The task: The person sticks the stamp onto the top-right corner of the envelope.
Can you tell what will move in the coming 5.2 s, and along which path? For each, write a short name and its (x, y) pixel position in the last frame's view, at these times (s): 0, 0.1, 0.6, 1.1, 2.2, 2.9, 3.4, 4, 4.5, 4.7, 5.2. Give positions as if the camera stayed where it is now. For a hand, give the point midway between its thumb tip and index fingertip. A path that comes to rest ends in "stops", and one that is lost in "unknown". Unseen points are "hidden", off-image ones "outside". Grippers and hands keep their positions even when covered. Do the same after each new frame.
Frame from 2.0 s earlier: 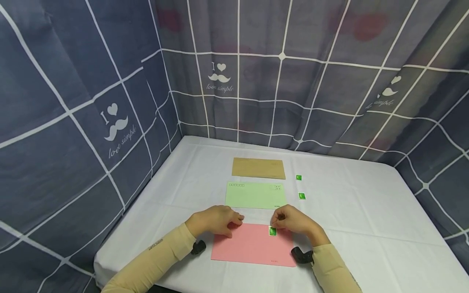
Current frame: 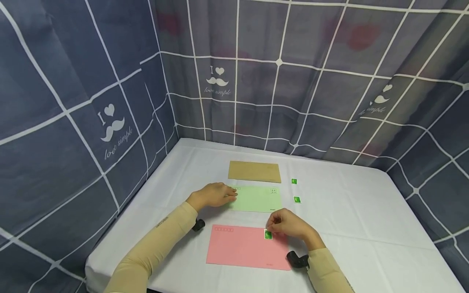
left hand: (234, 198) (233, 199) (232, 204) (230, 206) (230, 206) (231, 206) (231, 207) (231, 207) (230, 209) stops
right hand: (268, 233) (267, 234) (267, 233) (267, 232) (269, 226) (278, 214) (287, 209) (294, 203) (302, 199) stops

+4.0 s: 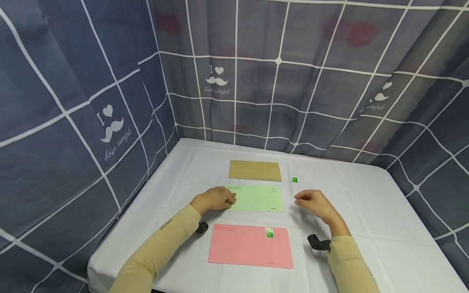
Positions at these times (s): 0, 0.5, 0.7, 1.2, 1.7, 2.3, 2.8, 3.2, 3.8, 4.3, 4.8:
right hand: (295, 202) (303, 198) (304, 197) (305, 196) (303, 197) stops

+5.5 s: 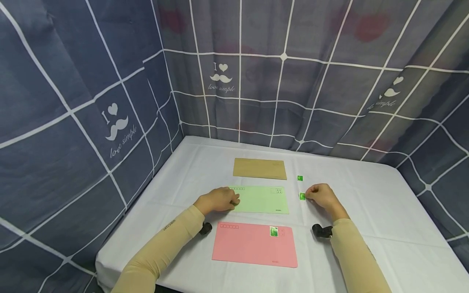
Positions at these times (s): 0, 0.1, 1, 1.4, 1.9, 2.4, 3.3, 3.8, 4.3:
green postage stamp: (303, 196) (303, 196) (302, 196) (299, 194) (297, 193) (293, 191) (288, 189) stops
right hand: (306, 197) (306, 197) (306, 196) (303, 194) (300, 192) (297, 191) (292, 190) (289, 190) (288, 189)

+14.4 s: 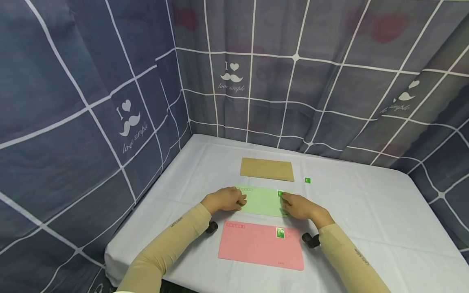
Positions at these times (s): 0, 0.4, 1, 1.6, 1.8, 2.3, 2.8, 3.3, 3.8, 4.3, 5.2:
left hand: (242, 209) (242, 209) (242, 208) (242, 210) (241, 212) (241, 215) (240, 218) (243, 208) (250, 181) (250, 173) (245, 178)
right hand: (281, 201) (280, 201) (280, 199) (287, 196) (291, 194) (294, 195) (295, 196) (302, 192) (306, 195) (317, 198) (320, 198)

